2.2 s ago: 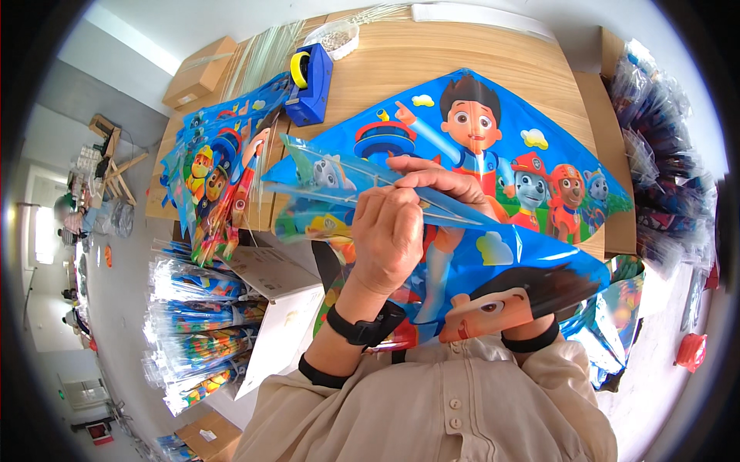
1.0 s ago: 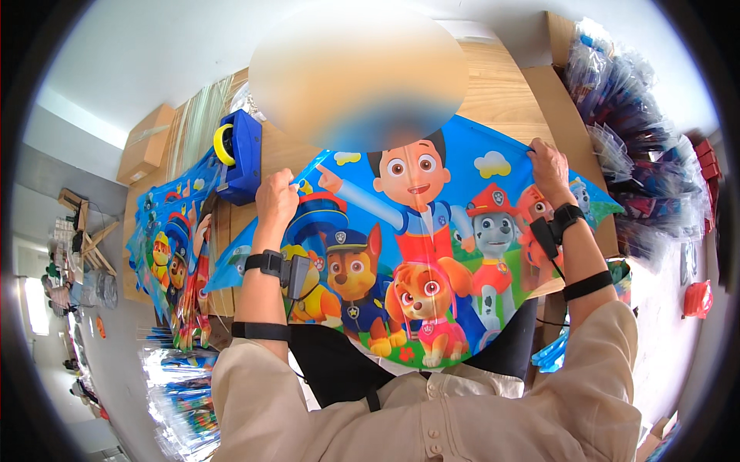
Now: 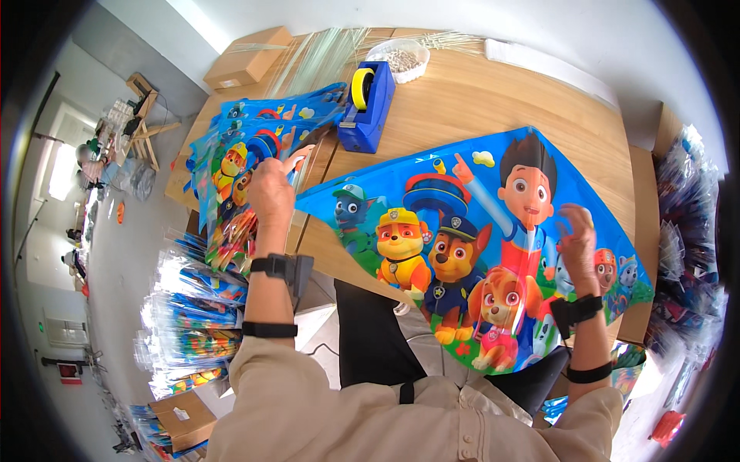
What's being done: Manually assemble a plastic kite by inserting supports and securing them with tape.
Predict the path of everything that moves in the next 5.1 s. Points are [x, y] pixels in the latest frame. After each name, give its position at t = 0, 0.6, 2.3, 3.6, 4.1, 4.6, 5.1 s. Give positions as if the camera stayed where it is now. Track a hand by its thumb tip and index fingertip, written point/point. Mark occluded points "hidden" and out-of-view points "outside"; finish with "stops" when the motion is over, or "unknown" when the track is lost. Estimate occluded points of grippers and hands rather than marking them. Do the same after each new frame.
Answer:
blue cartoon-print plastic kite: [252, 173] [252, 168] [526, 279] [505, 245] stops
blue cartoon-print plastic kite: hidden hidden [265, 165] [273, 153] [478, 311] [478, 321] [497, 245]
left hand: [280, 166]/[274, 165] [272, 178]/[271, 180] [411, 178]/[405, 172] [290, 190]/[290, 188] [464, 277]/[469, 253] [461, 272]/[468, 269] [305, 170]/[295, 170]
right hand: [561, 225]/[563, 214] [486, 267]/[487, 261] [608, 236]/[611, 234] [532, 229]/[533, 226] [499, 271]/[483, 244] [468, 286]/[468, 243] [642, 202]/[634, 205]

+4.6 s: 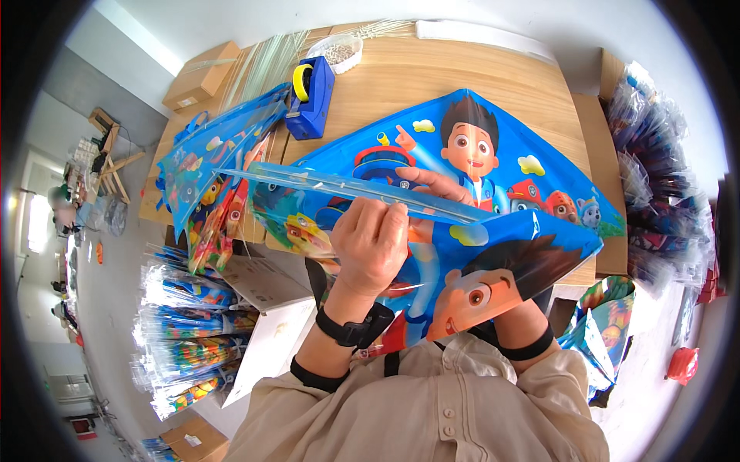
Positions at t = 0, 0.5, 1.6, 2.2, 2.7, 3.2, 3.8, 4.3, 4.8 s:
blue cartoon-print plastic kite: [434, 260] [437, 180] [455, 205] [475, 285] stops
blue cartoon-print plastic kite: [214, 167] [214, 167] [214, 167] [211, 163] [332, 189] [399, 226] [515, 116] [524, 153] [479, 181]
left hand: [399, 208]/[402, 200] [252, 143]/[244, 144] [357, 128]/[351, 128] [235, 168]/[234, 165] [383, 259]/[383, 255] [419, 250]/[425, 217] [390, 121]/[403, 103] [396, 111]/[406, 107] [424, 189]/[432, 167]
right hand: [410, 221]/[402, 184] [565, 114]/[557, 118] [555, 161]/[562, 150] [532, 178]/[534, 166] [419, 202]/[410, 190] [455, 197]/[426, 183] [630, 151]/[636, 137] [549, 259]/[556, 237] [497, 278]/[499, 258]

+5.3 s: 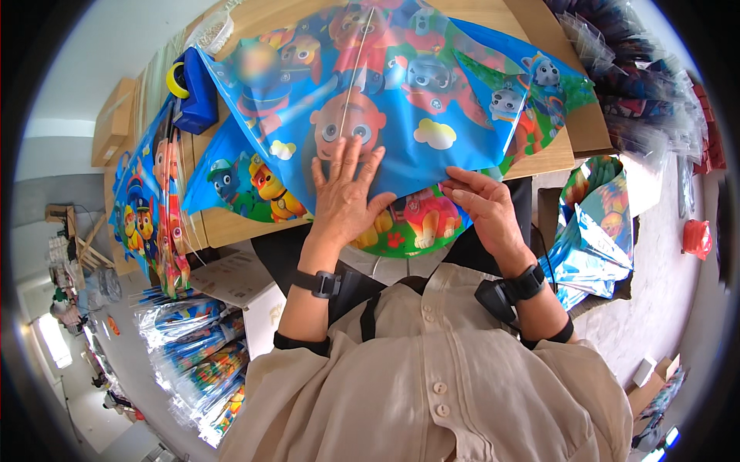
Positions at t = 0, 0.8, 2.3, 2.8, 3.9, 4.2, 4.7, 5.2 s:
blue cartoon-print plastic kite: [416, 210] [416, 210] [406, 227] [401, 214] [500, 50] stops
blue cartoon-print plastic kite: [364, 92] [364, 104] [364, 90] [364, 90] [360, 83] [350, 85] [357, 80] [357, 80]
left hand: [389, 197]/[383, 151] [377, 181]/[368, 146] [240, 147]/[230, 141] [222, 125]/[215, 124] [301, 176]/[276, 158] [272, 132]/[256, 113] outside outside
right hand: [456, 193]/[448, 172] [398, 196]/[395, 158] [504, 63]/[504, 36] [494, 47]/[499, 30] [478, 185]/[495, 136] [441, 188]/[445, 138] [427, 191]/[442, 150] [431, 188]/[442, 156]

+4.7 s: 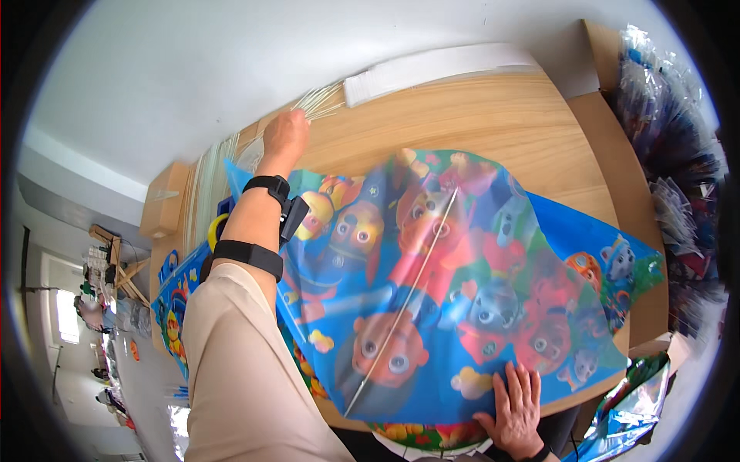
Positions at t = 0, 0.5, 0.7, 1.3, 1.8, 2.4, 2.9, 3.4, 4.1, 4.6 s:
thin white support rod with connector: hidden hidden [322, 95] [400, 238] [483, 408] [516, 391] [531, 392] [545, 386] [549, 387] [534, 388]
left hand: [304, 123]/[299, 124] [322, 113]/[322, 111] [341, 101]/[341, 100] [557, 328]/[561, 323] [520, 423]/[528, 413] [431, 399]/[439, 399] [445, 407]/[451, 407] [463, 404]/[469, 404] [471, 402]/[475, 402] [416, 399]/[422, 396]
right hand: [475, 417]/[500, 379] [478, 416]/[498, 384] [477, 413]/[497, 379] [524, 398]/[539, 358] [569, 388]/[558, 385] [560, 383]/[558, 383] [530, 395]/[533, 392] [536, 391]/[540, 389] [538, 391]/[543, 392] [545, 386]/[547, 386]

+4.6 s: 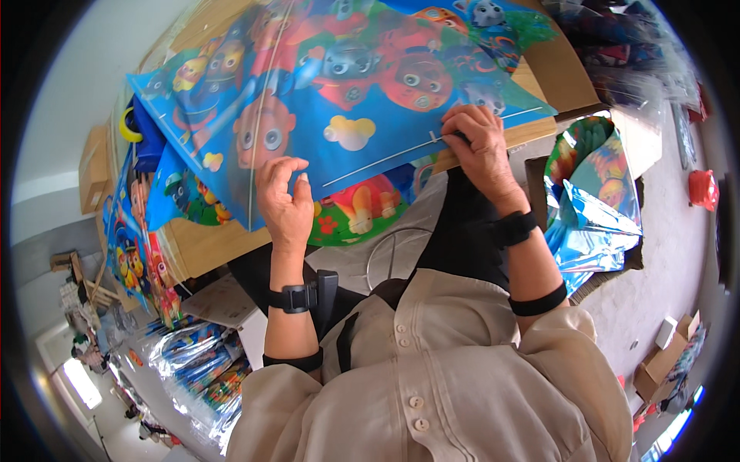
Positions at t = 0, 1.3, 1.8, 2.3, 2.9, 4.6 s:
left hand: [303, 177]/[303, 164] [335, 172]/[311, 157] [193, 190]/[185, 199] [177, 186]/[146, 176] [162, 180]/[153, 177] [336, 184]/[332, 182]

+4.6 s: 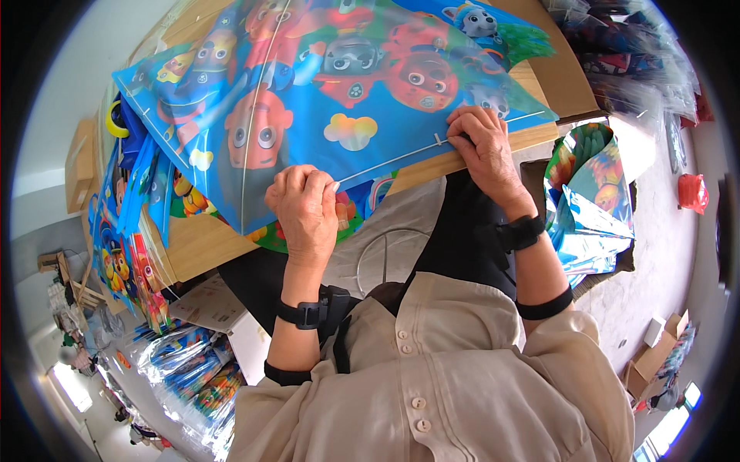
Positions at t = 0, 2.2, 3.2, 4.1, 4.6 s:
thin white support rod with connector: [442, 142] [452, 139] [447, 142] [438, 147] [414, 154]
left hand: [333, 185]/[330, 183] [433, 142]/[433, 141] [418, 146]/[424, 142] [420, 149]/[426, 145] [155, 157]/[155, 157]

